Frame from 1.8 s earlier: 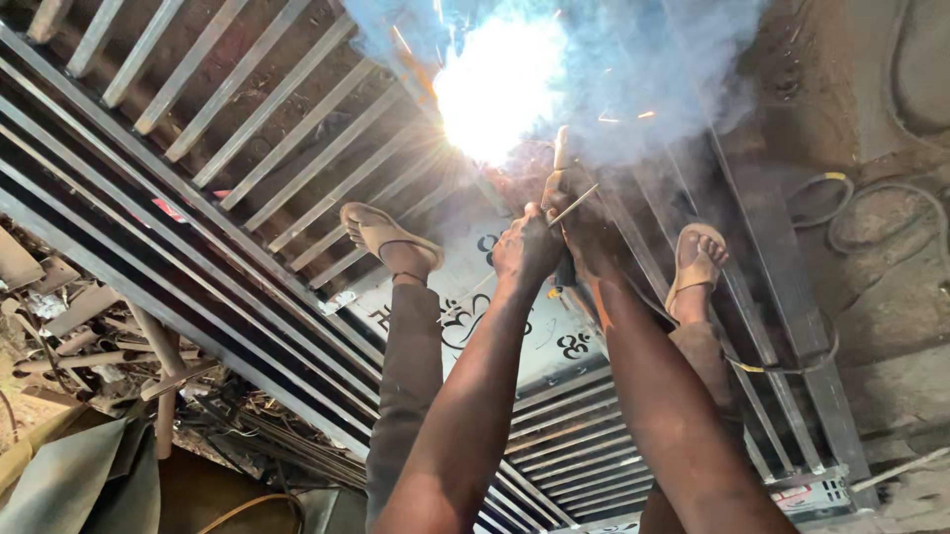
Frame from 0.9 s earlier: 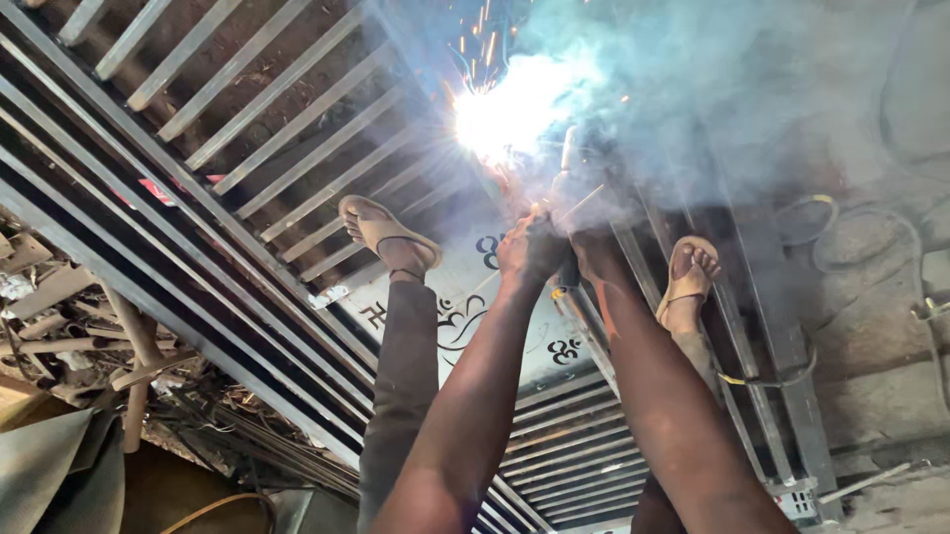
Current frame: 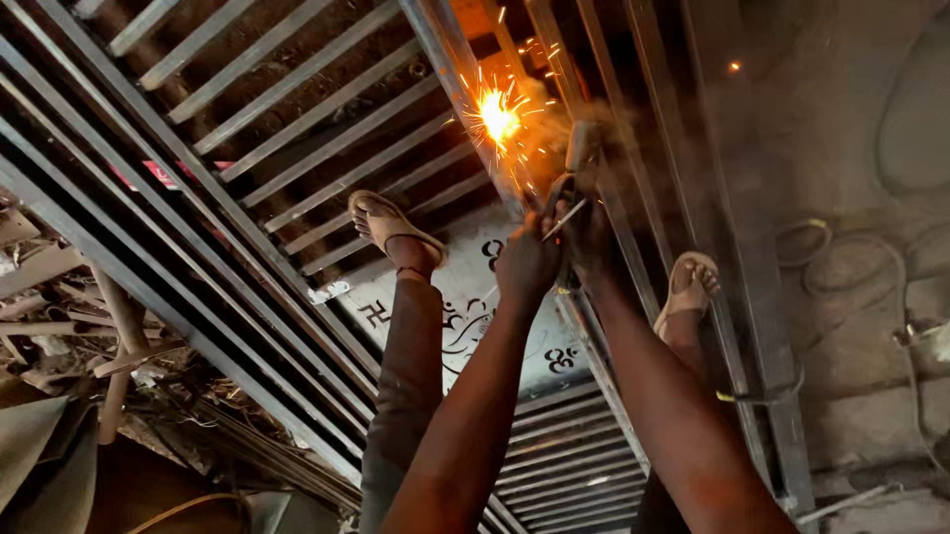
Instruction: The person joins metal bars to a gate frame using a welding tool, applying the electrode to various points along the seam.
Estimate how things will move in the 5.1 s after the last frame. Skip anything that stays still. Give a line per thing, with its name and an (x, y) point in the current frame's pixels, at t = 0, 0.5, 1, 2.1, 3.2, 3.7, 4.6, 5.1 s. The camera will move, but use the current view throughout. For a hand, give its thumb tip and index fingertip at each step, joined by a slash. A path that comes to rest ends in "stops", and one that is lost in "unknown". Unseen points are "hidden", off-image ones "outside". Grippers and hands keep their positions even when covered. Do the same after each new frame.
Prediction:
welding electrode holder: (573, 171) (426, 209) (434, 196) (427, 197) (427, 196) (430, 195) (426, 190) (590, 162)
spare welding rod: (531, 249) (502, 279) (488, 255) (489, 257) (494, 257) (493, 256) (508, 239) (520, 224)
left hand: (548, 229)/(539, 228) (460, 234)/(472, 232) (471, 222)/(493, 222) (474, 223)/(486, 209) (475, 223)/(495, 210) (473, 220)/(490, 210) (468, 234)/(477, 230) (536, 194)/(523, 181)
right hand: (560, 212)/(580, 185) (448, 243)/(446, 195) (453, 229)/(458, 185) (445, 233)/(453, 190) (446, 233)/(457, 191) (449, 233)/(459, 190) (446, 228)/(453, 192) (556, 184)/(553, 186)

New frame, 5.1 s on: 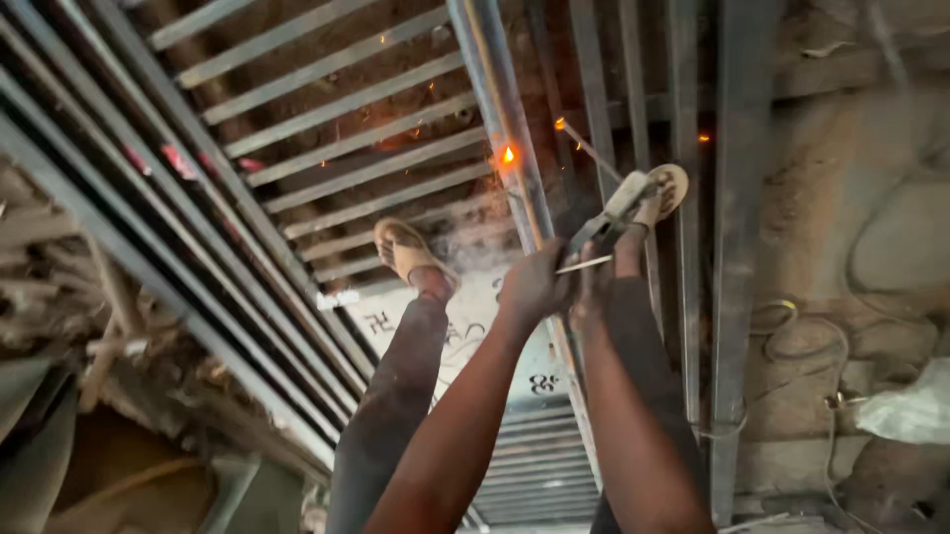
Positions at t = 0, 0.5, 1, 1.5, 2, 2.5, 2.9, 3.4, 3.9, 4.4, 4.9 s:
welding electrode holder: (612, 214) (565, 119) (559, 126) (559, 128) (561, 126) (567, 124) (567, 122) (569, 120) (571, 117) (574, 121) (573, 125)
spare welding rod: (546, 274) (529, 212) (532, 210) (532, 212) (525, 213) (531, 211) (531, 209) (532, 207) (533, 204) (545, 195) (561, 182)
left hand: (565, 250)/(553, 233) (557, 178)/(541, 170) (561, 177)/(550, 176) (564, 174)/(552, 175) (558, 178)/(545, 175) (562, 175)/(548, 174) (562, 173)/(547, 167) (566, 167)/(551, 170) (567, 162)/(552, 165) (585, 152)/(567, 161) (593, 148)/(576, 161)
right hand: (579, 231)/(573, 228) (547, 161)/(548, 164) (544, 160)/(549, 146) (543, 160)/(543, 156) (546, 160)/(547, 155) (553, 161)/(552, 151) (559, 157)/(558, 149) (554, 151)/(552, 150) (557, 144)/(560, 132) (572, 142)/(577, 117) (575, 140)/(566, 138)

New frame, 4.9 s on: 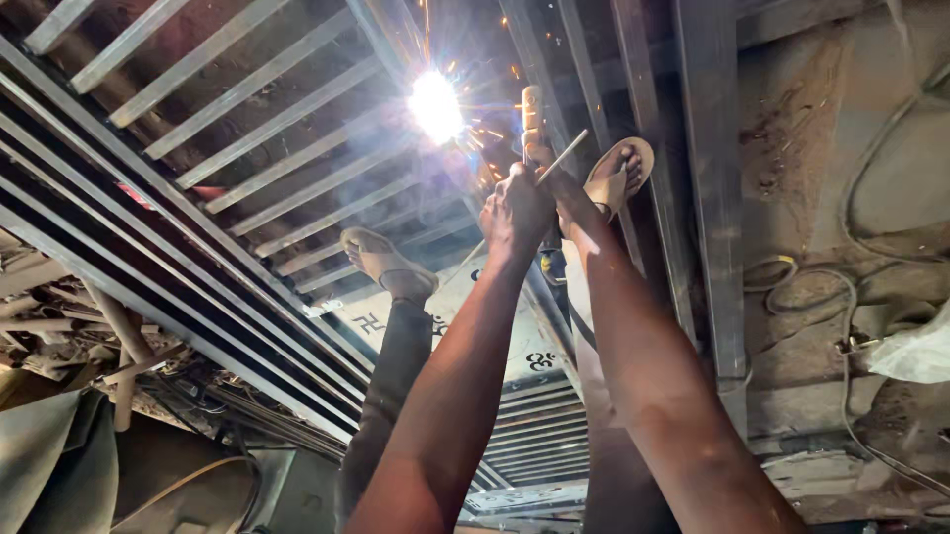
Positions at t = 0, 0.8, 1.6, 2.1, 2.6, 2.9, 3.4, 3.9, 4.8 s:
welding electrode holder: (533, 136) (530, 133) (369, 216) (353, 125) (366, 122) (365, 121) (356, 121) (360, 119) (339, 118)
spare welding rod: (512, 208) (510, 210) (421, 257) (447, 184) (461, 188) (458, 188) (461, 189) (450, 191) (433, 188)
left hand: (541, 172)/(528, 184) (538, 182)/(521, 186) (412, 237)/(428, 225) (415, 141)/(436, 134) (426, 139)/(448, 125) (426, 139)/(443, 121) (432, 141)/(452, 132) (419, 147)/(440, 136) (412, 145)/(428, 137)
right hand: (534, 152)/(528, 149) (531, 154)/(538, 128) (402, 256)/(399, 203) (374, 165)/(374, 109) (389, 167)/(397, 116) (384, 163)/(394, 112) (383, 169)/(392, 125) (380, 163)/(395, 115) (357, 160)/(370, 131)

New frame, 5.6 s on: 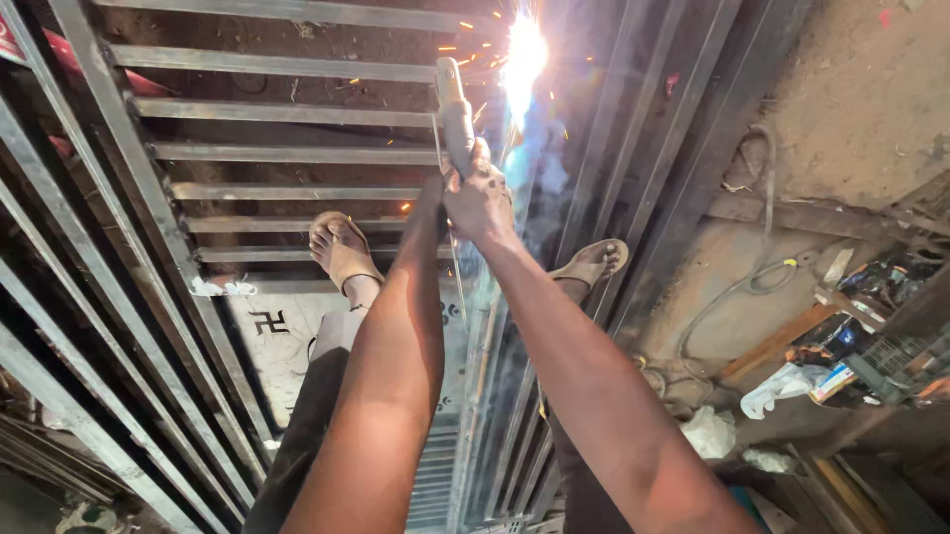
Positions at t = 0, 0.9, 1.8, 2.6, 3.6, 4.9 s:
welding electrode holder: (456, 117) (461, 122) (585, 164) (599, 83) (554, 93) (566, 89)
spare welding rod: (450, 217) (453, 219) (498, 219) (528, 161) (529, 145) (506, 148)
left hand: (457, 165)/(471, 171) (463, 170)/(476, 170) (536, 213)/(534, 182) (559, 155)/(561, 101) (568, 137)/(565, 89) (554, 138)/(549, 103)
right hand: (453, 169)/(478, 146) (456, 171)/(479, 148) (562, 208)/(560, 192) (563, 109)/(551, 124) (534, 114)/(541, 101) (545, 100)/(537, 90)

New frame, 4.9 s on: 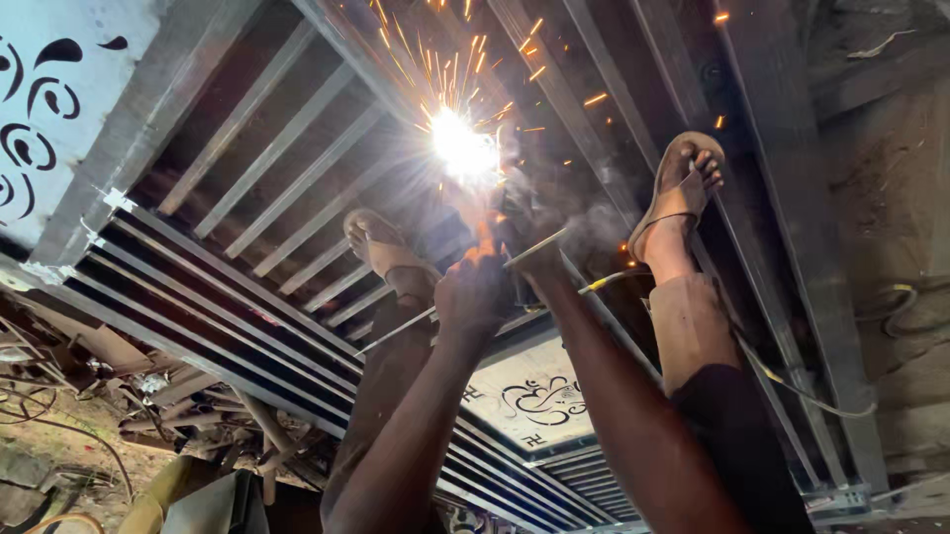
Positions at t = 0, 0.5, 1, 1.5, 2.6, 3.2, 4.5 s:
welding electrode holder: (509, 181) (508, 183) (509, 182) (507, 184) (507, 184) (508, 180) (370, 151)
spare welding rod: (463, 291) (462, 292) (462, 294) (460, 293) (462, 294) (464, 295) (449, 258)
left hand: (501, 252)/(483, 227) (499, 251)/(482, 222) (502, 251)/(482, 229) (500, 252)/(479, 227) (499, 257)/(480, 231) (503, 259)/(479, 232) (411, 226)/(435, 206)
right hand: (492, 209)/(487, 199) (485, 212)/(479, 206) (486, 210)/(478, 208) (494, 208)/(487, 210) (496, 207)/(495, 205) (497, 205)/(506, 193) (409, 205)/(403, 148)

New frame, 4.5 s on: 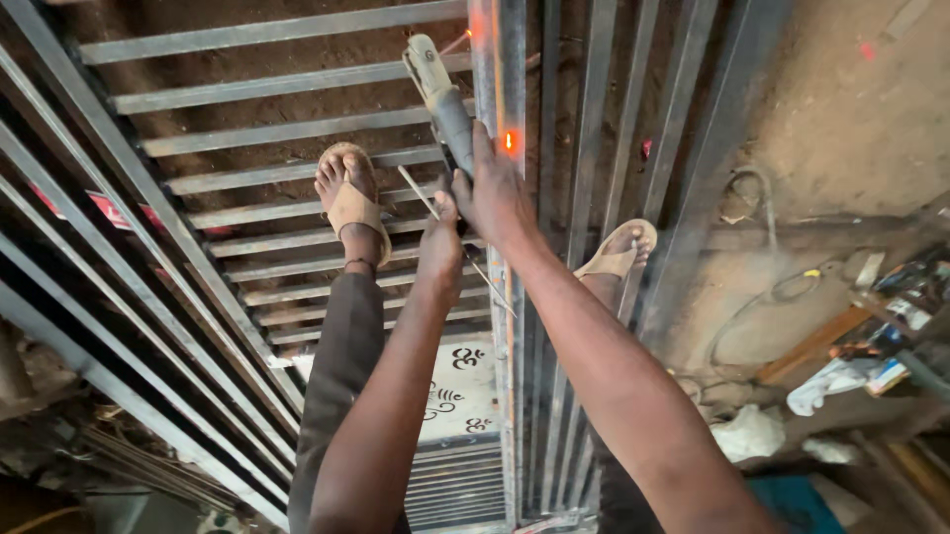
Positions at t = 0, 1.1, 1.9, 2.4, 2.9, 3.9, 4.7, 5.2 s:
welding electrode holder: (447, 107) (479, 116) (507, 112) (511, 122) (515, 129) (473, 124) (476, 118) (480, 123)
spare welding rod: (456, 240) (461, 216) (457, 220) (445, 215) (444, 213) (480, 232) (497, 233) (494, 233)
left hand: (444, 196)/(454, 185) (465, 194)/(459, 173) (463, 205)/(456, 165) (452, 198)/(456, 180) (449, 204)/(456, 202) (484, 198)/(489, 174) (366, 182)/(356, 161) (363, 185)/(355, 161)
right hand: (457, 176)/(479, 122) (486, 164)/(503, 114) (502, 148)/(513, 124) (503, 151)/(516, 121) (511, 165)/(526, 127) (484, 168)/(497, 110) (483, 163)/(502, 109) (485, 167)/(504, 117)

